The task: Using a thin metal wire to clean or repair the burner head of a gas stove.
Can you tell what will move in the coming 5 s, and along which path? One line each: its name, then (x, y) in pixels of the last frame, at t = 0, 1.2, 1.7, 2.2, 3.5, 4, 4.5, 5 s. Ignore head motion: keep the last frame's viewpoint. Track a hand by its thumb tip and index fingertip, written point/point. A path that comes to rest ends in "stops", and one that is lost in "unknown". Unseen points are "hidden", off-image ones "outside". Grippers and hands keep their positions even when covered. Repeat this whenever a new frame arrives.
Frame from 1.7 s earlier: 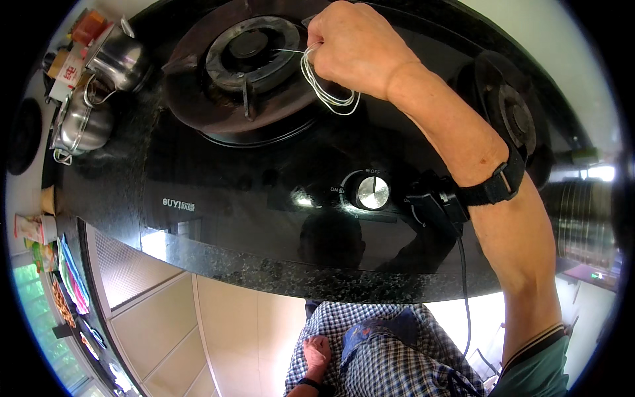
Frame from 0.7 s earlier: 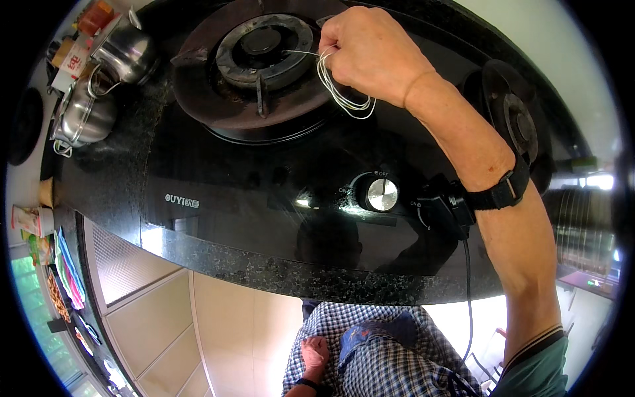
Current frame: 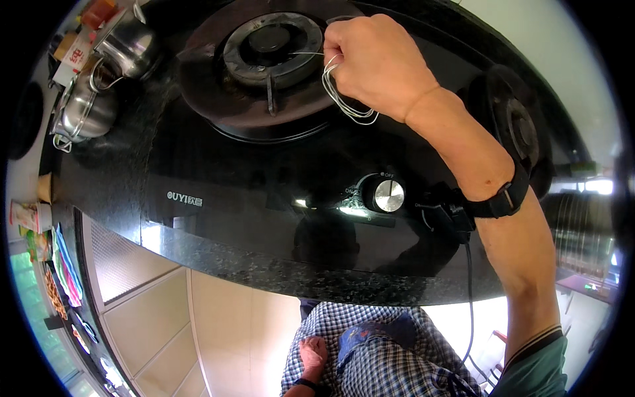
coiled thin metal wire: (340, 99) (347, 101) (343, 100) (336, 97) (319, 94) (319, 96) (343, 104) (346, 107)
right hand: (344, 56)/(343, 60) (349, 56)/(344, 59) (349, 57)/(343, 58) (338, 56)/(336, 60) (313, 61)/(315, 57) (315, 54)/(314, 54) (337, 68)/(334, 70) (339, 71)/(336, 73)

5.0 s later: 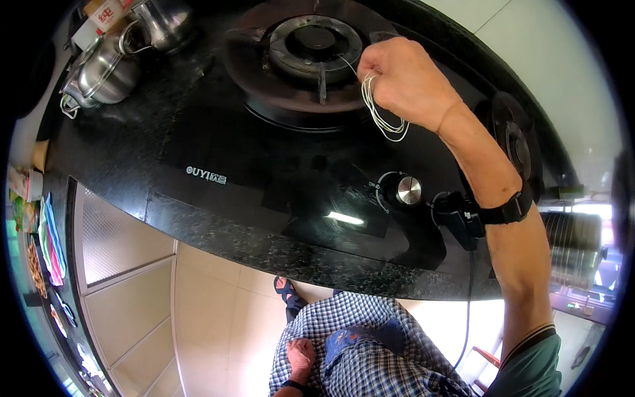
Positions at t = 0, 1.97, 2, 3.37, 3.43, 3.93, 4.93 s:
left hand: (308, 342)/(310, 344) (307, 341)/(307, 344) (307, 341)/(307, 343) (229, 201)/(226, 190) (229, 200)/(228, 193) (238, 199)/(233, 196) (240, 200)/(236, 196)
right hand: (377, 80)/(372, 81) (370, 69)/(365, 73) (369, 70)/(365, 73) (379, 74)/(375, 72) (379, 73)/(377, 71) (373, 72)/(373, 71) (372, 75)/(374, 74)

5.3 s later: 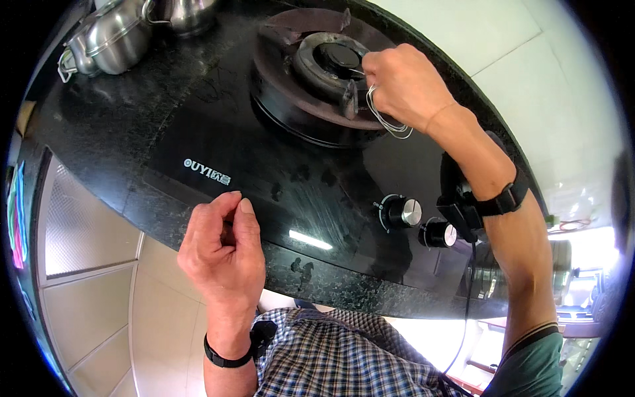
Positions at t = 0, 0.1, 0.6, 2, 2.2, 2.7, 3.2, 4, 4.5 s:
coiled thin metal wire: (380, 115) (381, 117) (384, 122) (380, 140) (380, 139) (378, 131) (390, 112) (382, 111) (384, 110)
left hand: (244, 204)/(238, 200) (245, 205)/(240, 200) (249, 207)/(247, 202) (245, 206)/(242, 201) (243, 205)/(241, 200) (241, 203)/(239, 199) (242, 204)/(240, 198) (254, 207)/(250, 200) (259, 208)/(255, 201)
right hand: (382, 83)/(379, 79) (384, 86)/(382, 82) (383, 89)/(383, 88) (381, 106)/(381, 103) (381, 103)/(380, 101) (378, 96)/(377, 94) (373, 75)/(373, 77) (374, 84)/(366, 81) (373, 83)/(365, 83)

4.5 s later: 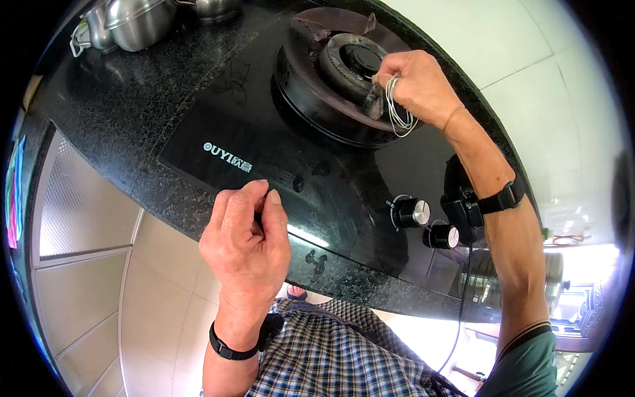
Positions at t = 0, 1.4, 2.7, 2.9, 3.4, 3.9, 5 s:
coiled thin metal wire: (396, 109) (402, 104) (391, 101) (388, 99) (387, 96) (395, 98) (397, 98)
left hand: (268, 194)/(264, 186) (265, 195)/(262, 187) (257, 190)/(254, 179) stops
right hand: (388, 82)/(380, 81) (375, 76)/(387, 81) (376, 69)/(379, 73) (366, 69)/(374, 73) (364, 68)/(368, 72) (374, 71)/(373, 72) (364, 66)/(367, 71)

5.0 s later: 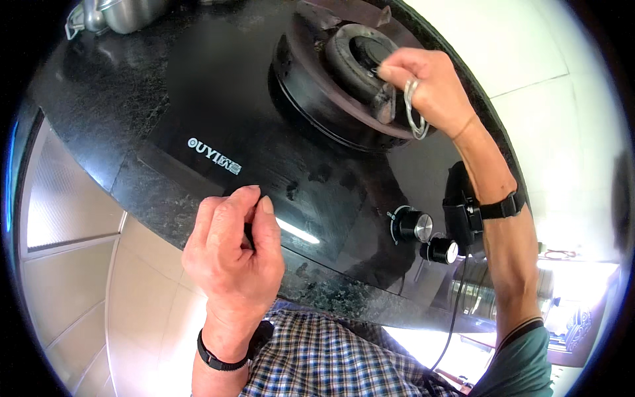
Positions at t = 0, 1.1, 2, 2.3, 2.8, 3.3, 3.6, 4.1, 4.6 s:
coiled thin metal wire: (413, 109) (432, 88) (463, 132) (462, 228) (449, 237) (435, 230) (466, 176) (432, 131) (422, 129)
left hand: (258, 202)/(255, 194) (250, 200)/(249, 192) (249, 202)/(246, 195) (292, 211)/(284, 206) (388, 187)/(392, 181) (383, 165)/(389, 190) (350, 193)/(345, 189) (268, 223)/(266, 209) (266, 226)/(266, 211)
right hand: (381, 72)/(383, 77) (394, 48)/(388, 55) (424, 98)/(414, 90) (427, 189)/(417, 161) (420, 211)/(421, 195) (419, 197)/(438, 204) (441, 131)/(436, 121) (412, 92)/(405, 85) (407, 90)/(399, 82)

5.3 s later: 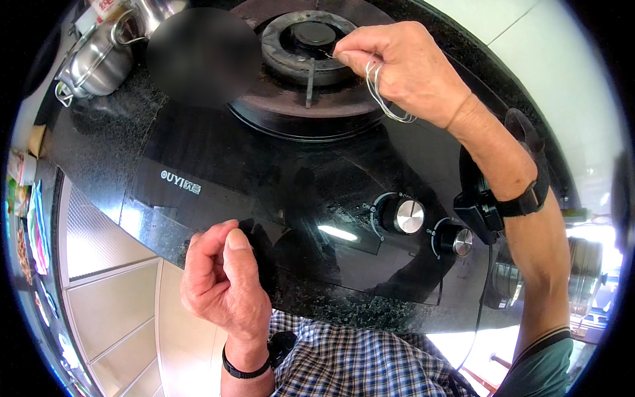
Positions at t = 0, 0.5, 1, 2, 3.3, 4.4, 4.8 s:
coiled thin metal wire: (381, 95) (380, 95) (367, 91) (396, 90) (369, 93) (365, 86) (371, 86)
left hand: (229, 234)/(229, 223) (231, 234)/(231, 223) (233, 231)/(235, 225) (248, 226)/(251, 225) (252, 224)/(255, 226) (258, 226)/(260, 228) (263, 226)/(263, 226)
right hand: (346, 54)/(341, 49) (350, 59)/(360, 60) (329, 57)/(329, 58) (355, 53)/(355, 57) (359, 60)/(354, 63) (340, 53)/(338, 55) (348, 53)/(345, 54)

